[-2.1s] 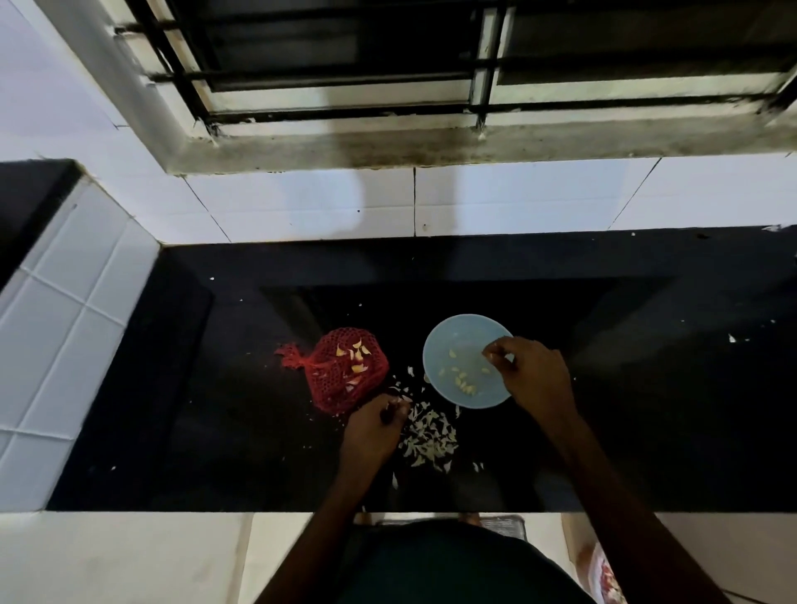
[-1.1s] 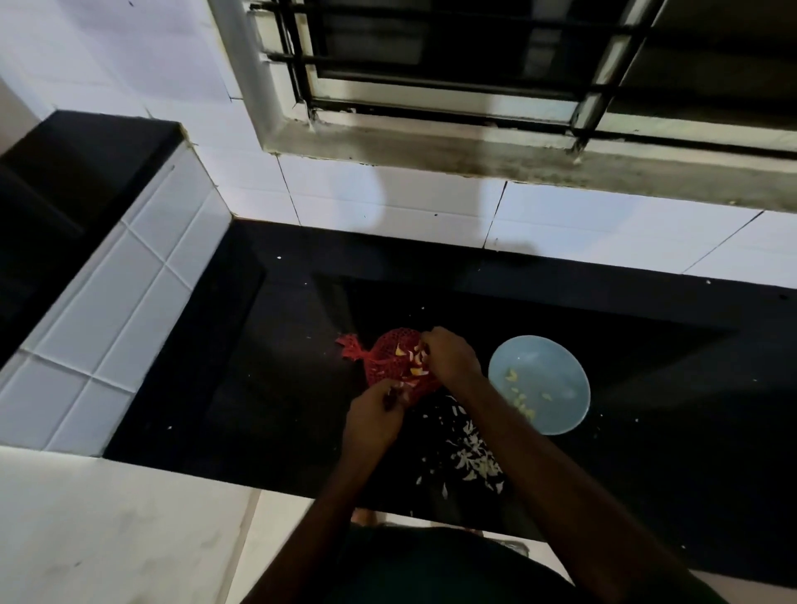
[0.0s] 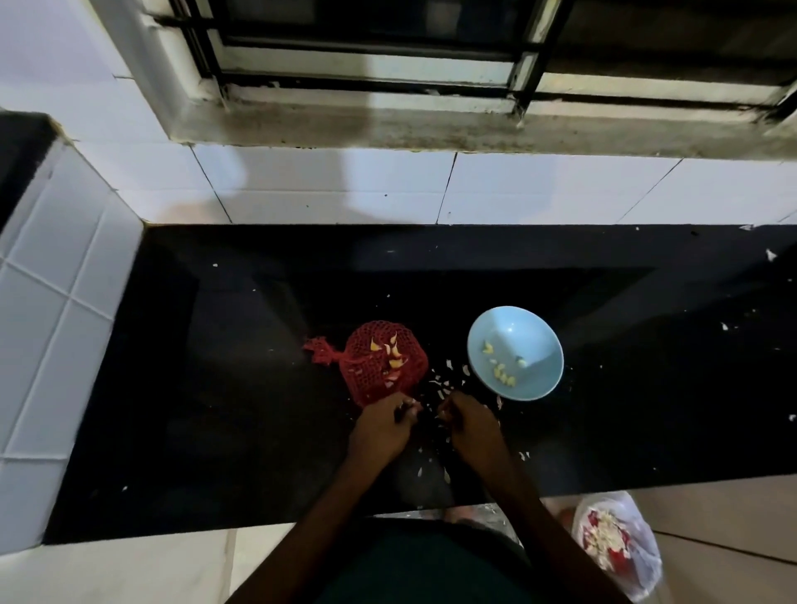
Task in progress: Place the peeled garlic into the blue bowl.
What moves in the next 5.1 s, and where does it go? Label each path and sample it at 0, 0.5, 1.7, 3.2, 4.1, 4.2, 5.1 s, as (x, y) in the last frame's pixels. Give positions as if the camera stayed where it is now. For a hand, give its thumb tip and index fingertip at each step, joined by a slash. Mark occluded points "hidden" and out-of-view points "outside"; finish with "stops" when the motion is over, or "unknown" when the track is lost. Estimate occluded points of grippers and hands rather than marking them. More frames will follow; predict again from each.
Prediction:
garlic clove: (442, 406) (442, 408) hidden (508, 406) (533, 414) (530, 413) (510, 396)
left hand: (415, 410)/(420, 409) (436, 408)/(437, 410) (412, 423)/(404, 412) (501, 406)/(504, 409) (522, 414)/(529, 416) (520, 412)/(526, 415) (508, 403)/(510, 394)
right hand: (449, 420)/(444, 417) (448, 402)/(444, 413) (431, 417)/(439, 412) (515, 404)/(521, 400) (542, 413)/(536, 407) (536, 412)/(538, 409) (522, 403)/(516, 392)

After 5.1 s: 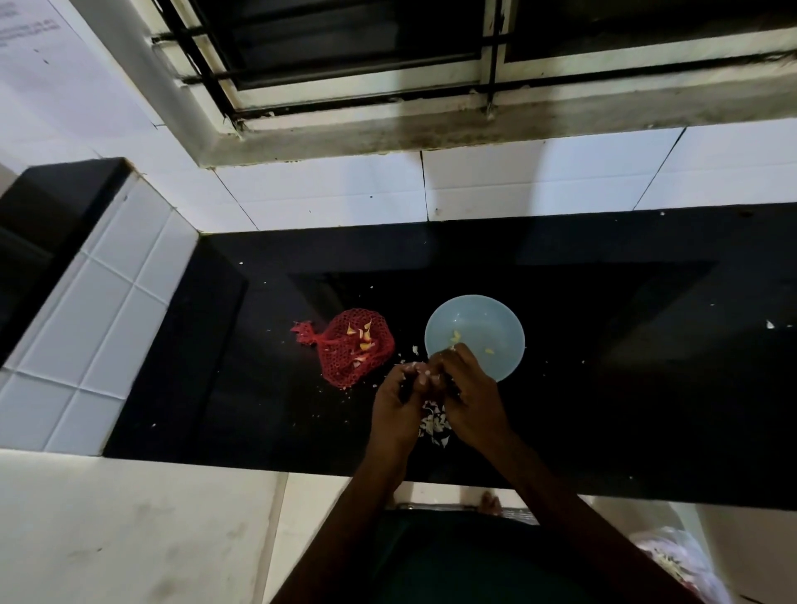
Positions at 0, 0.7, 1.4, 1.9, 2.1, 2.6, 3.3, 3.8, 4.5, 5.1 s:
garlic clove: (426, 371) (424, 372) (406, 376) (410, 382) (409, 383) (409, 383) (382, 351) (382, 335) (388, 336) (398, 345)
left hand: (424, 378)/(431, 371) (424, 378)/(429, 370) (402, 373)/(414, 387) (407, 392)/(405, 383) (408, 394)/(407, 384) (413, 391)/(413, 384) (376, 344)/(389, 359) (384, 341)/(397, 339) (379, 330)/(387, 342) (390, 345)/(397, 342)
right hand: (436, 379)/(428, 367) (442, 387)/(427, 363) (433, 372)/(436, 367) (425, 391)/(421, 383) (412, 388)/(413, 381) (407, 384)/(419, 386) (421, 362)/(391, 357) (409, 346)/(386, 337) (393, 339)/(397, 338) (421, 344)/(406, 337)

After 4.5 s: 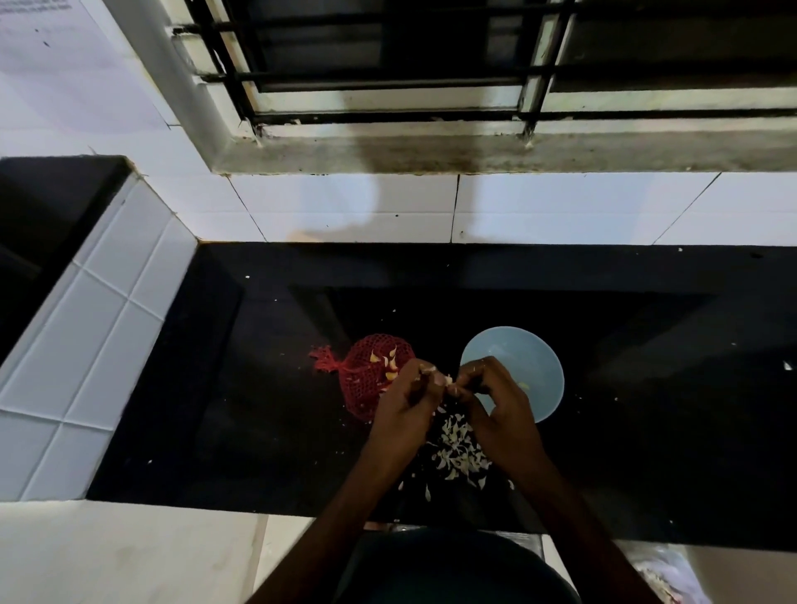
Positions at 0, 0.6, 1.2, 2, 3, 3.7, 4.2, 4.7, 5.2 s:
red mesh garlic bag: (372, 372) (372, 372) (372, 372) (372, 372) (372, 372) (366, 377) (367, 375) (357, 362) (355, 364)
garlic clove: (447, 381) (458, 391) (428, 385) (462, 413) hidden hidden hidden hidden hidden
left hand: (439, 375)/(446, 388) (452, 392)/(457, 388) (420, 381)/(434, 391) (454, 402)/(459, 423) (399, 408)/(405, 413) (363, 409)/(366, 408) (365, 404)/(369, 408) (366, 402)/(371, 411) (364, 420)/(363, 425)
right hand: (452, 384)/(457, 383) (480, 389)/(467, 383) (486, 409)/(466, 396) (466, 422)/(463, 412) (440, 386)/(433, 379) (366, 357)/(364, 356) (366, 341)/(369, 347) (373, 337)/(364, 337) (343, 398)/(336, 391)

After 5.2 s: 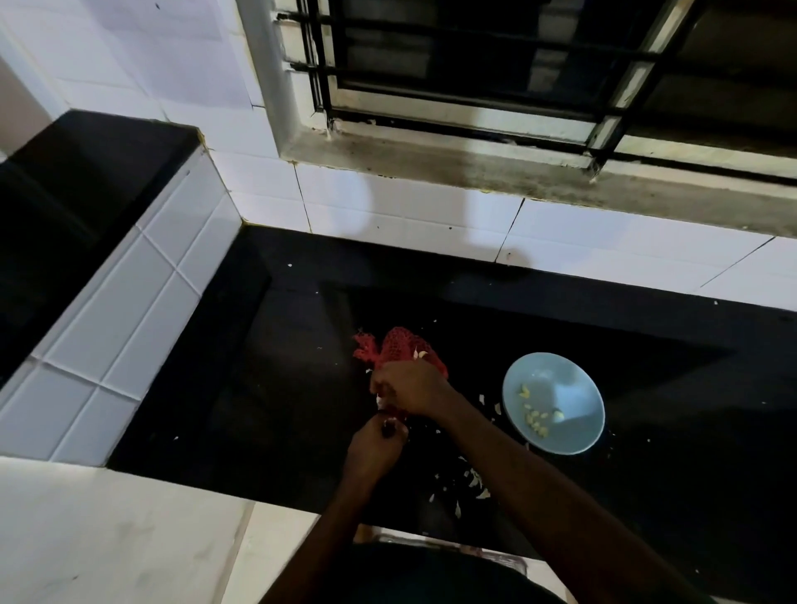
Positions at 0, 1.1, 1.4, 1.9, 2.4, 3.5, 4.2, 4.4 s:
garlic clove: (380, 401) (464, 448) (464, 446) hidden hidden (458, 444) (465, 438) (467, 437)
left hand: (405, 427)/(403, 431) (455, 449)/(456, 451) (457, 443)/(457, 458) (421, 442)/(423, 451) (406, 436)/(408, 447) (439, 447)/(444, 432) (462, 442)/(466, 436) (466, 440)/(468, 438)
right hand: (383, 401)/(377, 393) (467, 444)/(470, 452) (469, 447)/(469, 457) (439, 463)/(440, 456) (442, 454)/(441, 455) (455, 426)/(456, 458) (473, 444)/(468, 432) (470, 441)/(473, 435)

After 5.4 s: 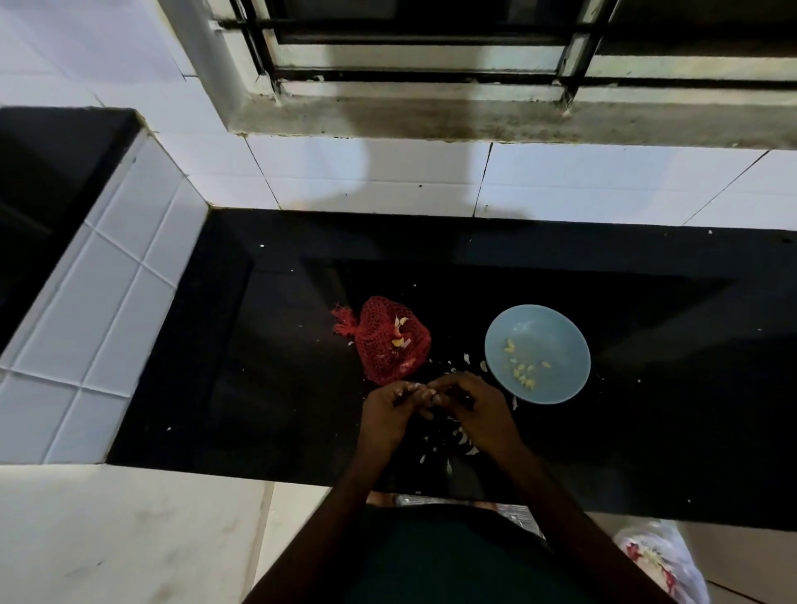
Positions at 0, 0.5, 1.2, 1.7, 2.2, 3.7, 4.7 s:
garlic clove: (432, 394) (442, 385) (434, 378) (450, 384) (454, 380) (472, 373) (475, 393)
left hand: (426, 393)/(429, 396) (439, 386)/(446, 393) (424, 370)/(440, 387) (445, 378)/(457, 404) (444, 375)/(457, 398) (466, 381)/(475, 380) (483, 405)/(479, 398)
right hand: (436, 397)/(432, 388) (450, 387)/(444, 382) (441, 384)/(447, 371) (459, 393)/(462, 393) (462, 385)/(465, 382) (480, 375)/(481, 375) (482, 394)/(477, 384)

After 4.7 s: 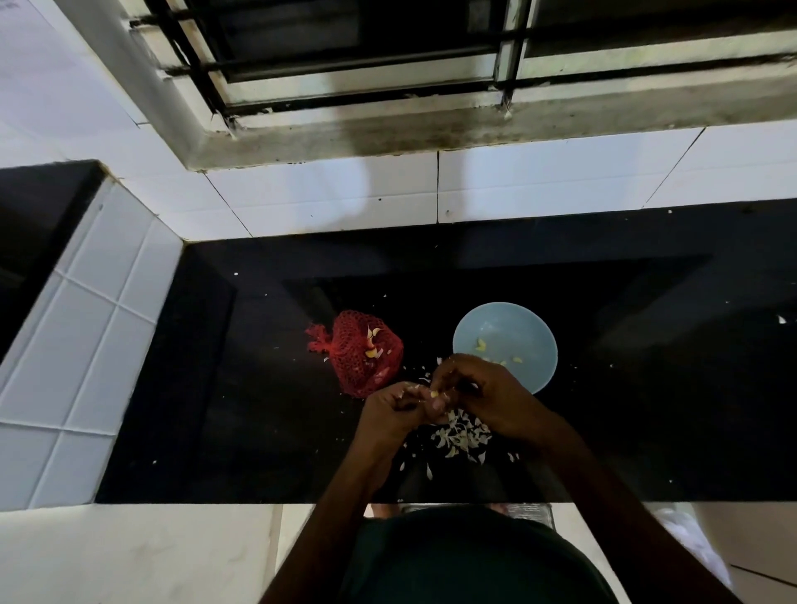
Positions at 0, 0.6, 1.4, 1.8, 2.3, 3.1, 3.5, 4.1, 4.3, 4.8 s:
garlic clove: (435, 395) (438, 404) (438, 397) (440, 398) (438, 388) (436, 387) (426, 389) (426, 392) (427, 390) (480, 384)
left hand: (442, 406)/(439, 399) (444, 416)/(445, 410) (439, 401)/(447, 407) (425, 395)/(434, 395) (429, 390)/(434, 384) (426, 374)/(442, 393) (422, 382)/(426, 389) (421, 391)/(423, 392) (419, 381)/(426, 404) (440, 380)/(443, 416)
right hand: (441, 394)/(435, 385) (451, 398)/(442, 394) (463, 397)/(450, 401) (448, 401)/(446, 390) (442, 390)/(444, 389) (444, 404)/(439, 382) (459, 388)/(450, 387) (449, 399)/(471, 418) (451, 410)/(445, 394) (480, 387)/(483, 389)

